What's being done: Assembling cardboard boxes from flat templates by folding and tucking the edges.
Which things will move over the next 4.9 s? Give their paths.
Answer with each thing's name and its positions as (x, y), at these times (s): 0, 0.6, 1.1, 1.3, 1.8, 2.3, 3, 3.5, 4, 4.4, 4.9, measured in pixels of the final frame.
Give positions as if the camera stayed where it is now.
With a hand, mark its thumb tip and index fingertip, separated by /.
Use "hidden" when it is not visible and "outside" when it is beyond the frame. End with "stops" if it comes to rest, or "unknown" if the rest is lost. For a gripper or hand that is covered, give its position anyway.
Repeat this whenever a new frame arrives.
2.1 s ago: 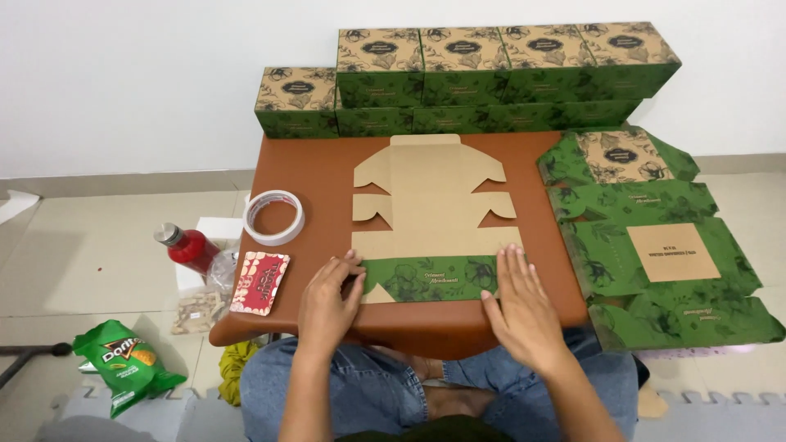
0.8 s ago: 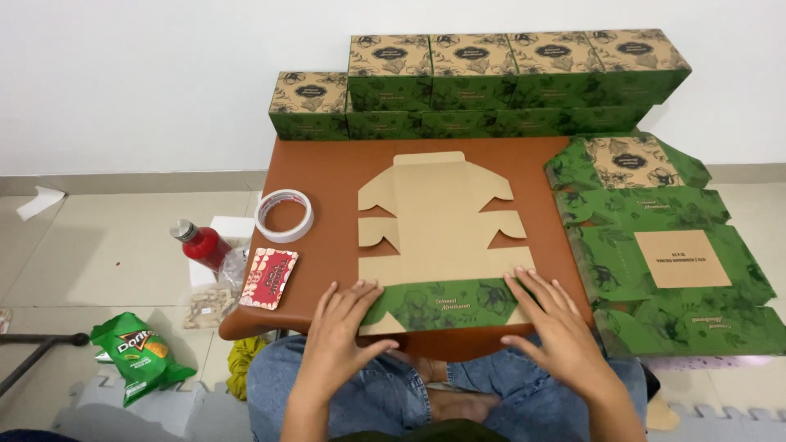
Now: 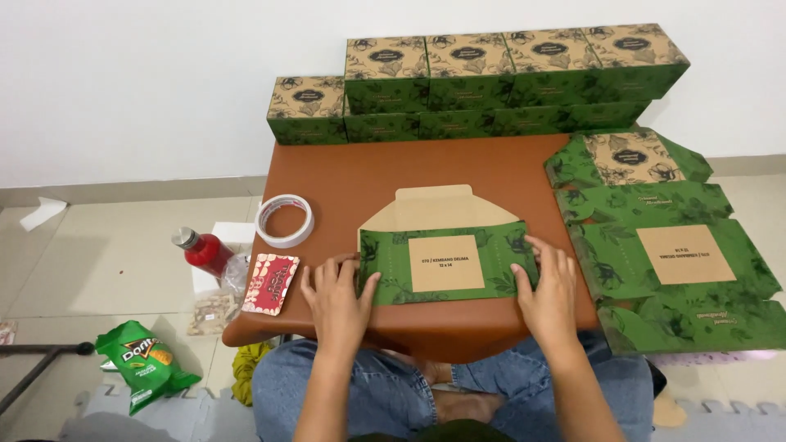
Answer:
left hand: (378, 274)/(360, 271) (371, 272)/(359, 267) (372, 273)/(359, 258) (372, 275)/(360, 257) (366, 273)/(359, 256) (367, 274)/(359, 257) (367, 275)/(358, 266) (366, 199)/(365, 187) (444, 243)/(430, 213) (455, 276)/(447, 241) (448, 274)/(446, 241)
right hand: (515, 266)/(526, 239) (376, 293)/(384, 251) (498, 288)/(513, 249) (453, 282)/(470, 247) (419, 285)/(424, 247) (470, 272)/(484, 238) (488, 255)/(488, 226) (477, 313)/(477, 287) (455, 318)/(483, 270) (449, 298)/(477, 237) (454, 260)/(470, 222)

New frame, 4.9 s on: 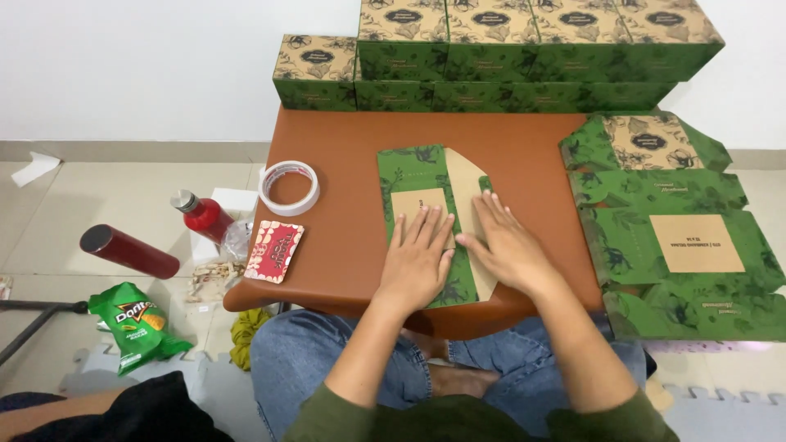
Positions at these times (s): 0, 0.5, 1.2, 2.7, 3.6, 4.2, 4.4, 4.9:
green and brown cardboard box template: (440, 226) (437, 226) (442, 227) (464, 233) (423, 236) (426, 239) (421, 239) (427, 241)
left hand: (452, 252)/(452, 218) (454, 251)/(453, 218) (454, 252)/(454, 219) (393, 240)/(385, 222) (384, 261)/(404, 239) (408, 253)/(403, 234) stops
right hand: (459, 238)/(477, 200) (477, 238)/(487, 214) (487, 287)/(500, 251) (554, 247)/(561, 224) (419, 255)/(411, 235) (421, 213)/(422, 178) (442, 293)/(433, 251) (425, 188)/(432, 165)

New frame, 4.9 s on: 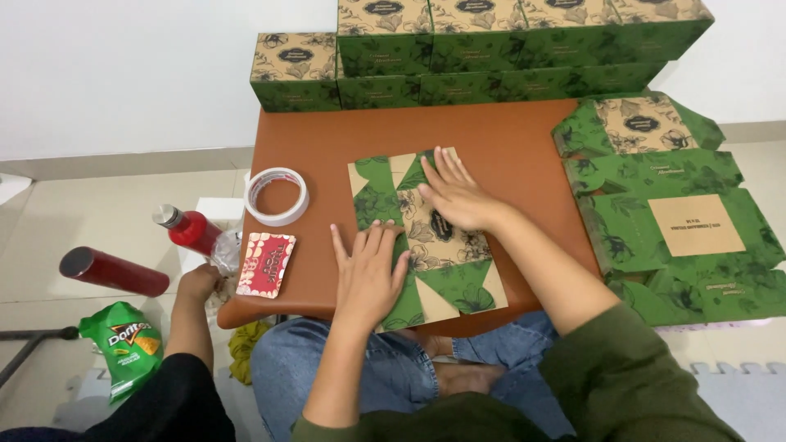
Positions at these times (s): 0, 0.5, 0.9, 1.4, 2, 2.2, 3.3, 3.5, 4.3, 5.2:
green and brown cardboard box template: (424, 238) (421, 235) (423, 236) (434, 170) (445, 173) (448, 188) (439, 184) (438, 184) (436, 181) (425, 181)
left hand: (408, 251)/(402, 233) (403, 249)/(400, 231) (398, 243)/(391, 212) (451, 260)/(456, 232) (416, 244)/(422, 236) (414, 290)/(421, 275) (453, 280)/(427, 276) (455, 283)/(425, 272) (468, 268)/(456, 205) (466, 267)/(456, 225)
right hand: (418, 184)/(424, 159) (411, 224)/(423, 180) (448, 293)/(450, 265) (497, 106)/(496, 104) (536, 237)/(512, 229) (532, 273)/(519, 269) (484, 309)/(479, 273) (489, 320)/(484, 287) (486, 275)/(502, 236) (487, 272)/(477, 238)

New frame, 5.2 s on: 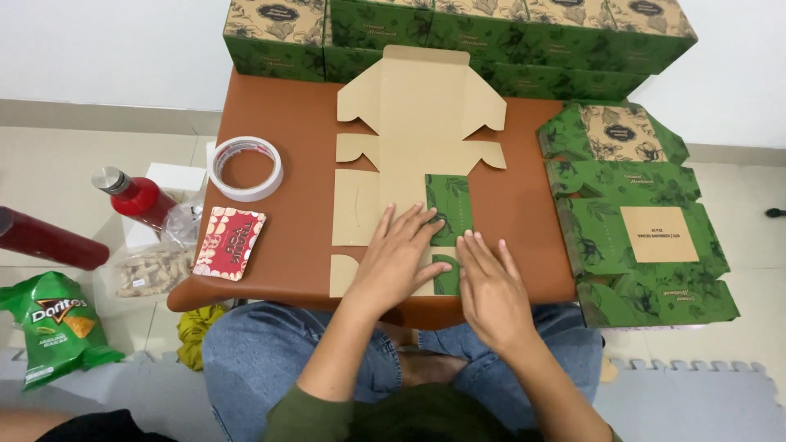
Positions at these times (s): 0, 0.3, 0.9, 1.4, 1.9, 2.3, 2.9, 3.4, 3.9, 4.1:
left hand: (446, 268)/(439, 224) (448, 270)/(443, 224) (447, 270)/(441, 226) (447, 270)/(442, 225) (448, 270)/(442, 226) (445, 271)/(439, 227) (383, 319)/(346, 278) (433, 324)/(417, 272) (436, 347)/(421, 291) (421, 316)/(407, 270)
right hand: (466, 275)/(459, 239) (466, 215)/(455, 191) (457, 198)/(462, 168) (458, 188)/(460, 157) (449, 184)/(449, 155) (460, 263)/(457, 227) (456, 262)/(457, 230) (430, 282)/(458, 232) stops

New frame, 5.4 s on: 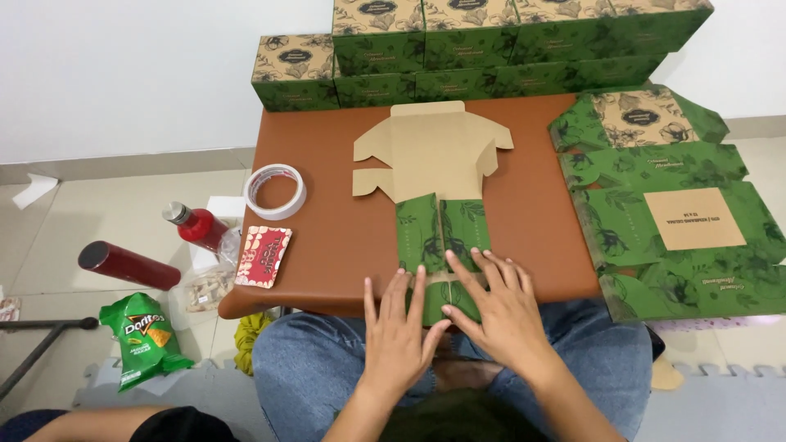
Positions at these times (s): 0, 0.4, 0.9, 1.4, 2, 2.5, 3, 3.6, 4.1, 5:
left hand: (450, 321)/(419, 271) (434, 254)/(414, 225) (435, 293)/(416, 257) (420, 234)/(412, 204) (423, 217)/(408, 188) (418, 213)/(403, 187) (408, 176)/(389, 164) (407, 172)/(406, 132) (407, 184)/(418, 154) (408, 159)/(407, 127)
right hand: (445, 308)/(451, 252) (447, 304)/(442, 260) (448, 306)/(443, 262) (447, 306)/(443, 262) (446, 304)/(442, 263) (445, 307)/(441, 263) (508, 209)/(514, 186) (458, 179)/(463, 151) (452, 143)/(454, 122) (459, 136)/(454, 120)

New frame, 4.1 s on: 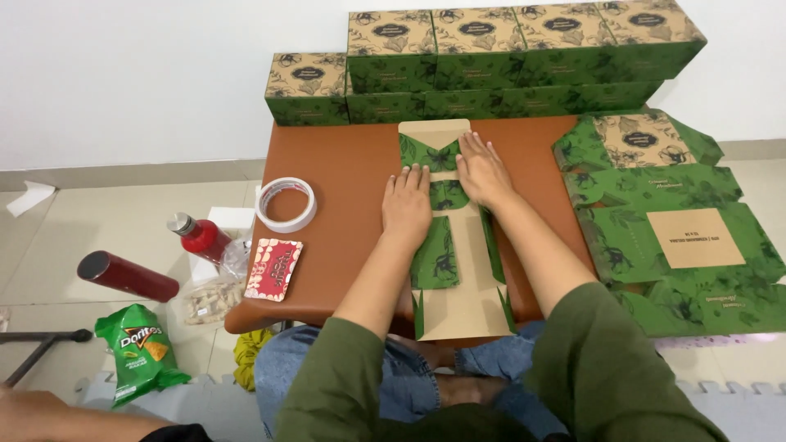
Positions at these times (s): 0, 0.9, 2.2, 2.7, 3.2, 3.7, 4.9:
green and brown cardboard box template: (447, 227) (449, 233) (456, 208) (468, 204) (457, 206) (455, 205) (481, 220)
left hand: (416, 197)/(426, 168) (415, 172)/(415, 142) (378, 179)/(354, 165) (386, 235)/(365, 200) (494, 237)/(495, 238) (489, 236)/(498, 240) (417, 270)/(442, 241)
right hand: (460, 158)/(462, 138) (468, 152)/(462, 136) (582, 135)/(564, 121) (602, 281)/(591, 263) (559, 248)/(554, 241) (547, 240)/(545, 243) (585, 290)/(583, 278)

